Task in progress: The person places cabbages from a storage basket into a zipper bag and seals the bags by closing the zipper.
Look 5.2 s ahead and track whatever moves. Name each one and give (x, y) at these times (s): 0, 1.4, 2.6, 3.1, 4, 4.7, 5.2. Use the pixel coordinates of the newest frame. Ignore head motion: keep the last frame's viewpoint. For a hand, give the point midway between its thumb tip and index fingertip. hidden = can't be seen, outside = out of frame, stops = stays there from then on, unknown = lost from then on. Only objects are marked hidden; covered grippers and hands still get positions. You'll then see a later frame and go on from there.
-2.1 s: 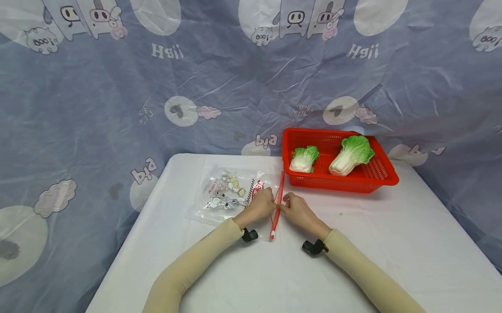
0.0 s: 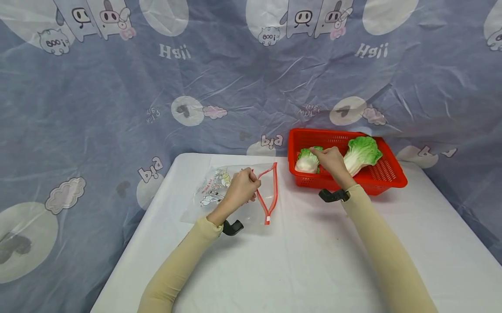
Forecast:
clear zipper bag with red seal: (234, 195) (233, 194) (232, 191) (232, 190) (232, 195) (232, 205) (237, 206)
green and white napa cabbage: (309, 160) (312, 152) (301, 153) (278, 176) (265, 194) (259, 206) (257, 208)
left hand: (263, 182) (263, 182) (262, 178) (264, 177) (268, 178) (278, 185) (278, 186)
right hand: (322, 155) (319, 155) (306, 159) (284, 183) (272, 196) (266, 201) (270, 209)

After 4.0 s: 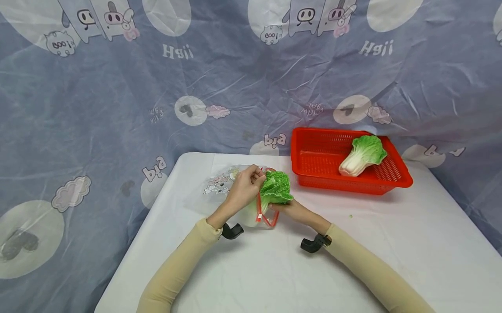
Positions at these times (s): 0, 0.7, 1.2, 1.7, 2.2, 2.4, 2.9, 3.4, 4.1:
clear zipper bag with red seal: (234, 194) (233, 205) (239, 206) (241, 204) (245, 201) (247, 199) (266, 178) (267, 177) (236, 175)
green and white napa cabbage: (267, 194) (261, 205) (260, 207) (258, 206) (262, 199) (263, 198) (272, 179) (267, 187) (235, 188)
left hand: (270, 178) (280, 185) (280, 185) (275, 184) (267, 206) (261, 208) (249, 164) (252, 158) (227, 152)
right hand: (275, 195) (268, 200) (272, 208) (292, 188) (294, 180) (298, 176) (312, 158) (314, 152) (276, 158)

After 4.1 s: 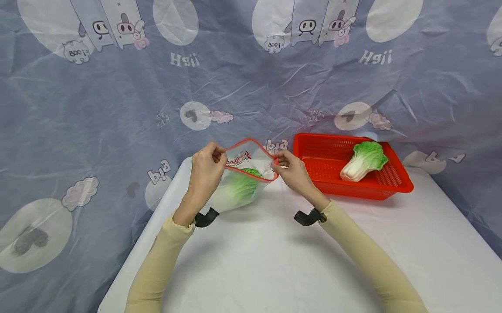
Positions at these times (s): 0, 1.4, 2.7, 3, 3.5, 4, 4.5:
clear zipper bag with red seal: (239, 177) (254, 205) (251, 215) (251, 216) (251, 215) (252, 212) (250, 208)
green and white napa cabbage: (238, 190) (242, 192) (240, 199) (239, 200) (240, 200) (245, 207) (248, 207)
broad-leafed napa cabbage: (364, 162) (364, 162) (361, 161) (361, 161) (358, 158) (362, 143) (331, 150)
left hand: (230, 155) (282, 191) (283, 208) (283, 208) (282, 207) (278, 196) (274, 186)
right hand: (278, 161) (330, 153) (362, 164) (367, 164) (360, 165) (364, 151) (336, 159)

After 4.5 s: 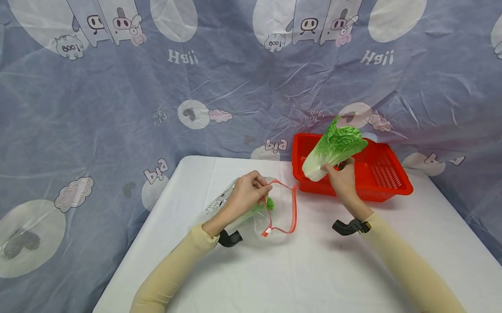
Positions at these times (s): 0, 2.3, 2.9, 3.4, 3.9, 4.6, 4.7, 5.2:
clear zipper bag with red seal: (249, 210) (248, 215) (252, 218) (248, 218) (246, 213) (246, 213) (251, 210) (267, 196)
green and white napa cabbage: (247, 210) (226, 213) (232, 211) (237, 208) (230, 210) (241, 199) (246, 200) (257, 207)
broad-leafed napa cabbage: (332, 151) (272, 217) (264, 220) (258, 222) (263, 215) (267, 208) (268, 208) (277, 194)
left hand: (274, 188) (282, 188) (279, 189) (298, 201) (286, 190) (276, 217) (273, 231) (262, 196)
right hand: (336, 160) (279, 217) unknown

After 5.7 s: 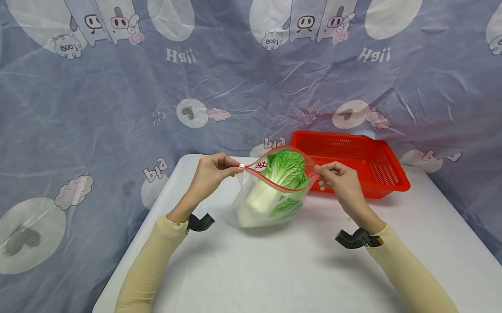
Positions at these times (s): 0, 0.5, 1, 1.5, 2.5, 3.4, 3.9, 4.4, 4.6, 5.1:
clear zipper bag with red seal: (271, 191) (255, 184) (258, 194) (260, 196) (263, 209) (258, 205) (248, 200) (248, 200) (248, 202) (230, 186)
green and white napa cabbage: (267, 210) (248, 202) (252, 208) (252, 211) (263, 225) (256, 222) (246, 217) (246, 219) (247, 220) (231, 204)
broad-leafed napa cabbage: (275, 181) (263, 176) (270, 188) (270, 195) (276, 203) (267, 199) (256, 193) (256, 195) (256, 197) (237, 178)
left hand: (246, 168) (244, 155) (270, 166) (268, 171) (255, 171) (243, 167) (225, 162) (223, 164) (222, 166) (198, 149)
right hand: (322, 169) (310, 169) (279, 170) (276, 179) (285, 190) (291, 195) (302, 196) (304, 197) (304, 197) (282, 173)

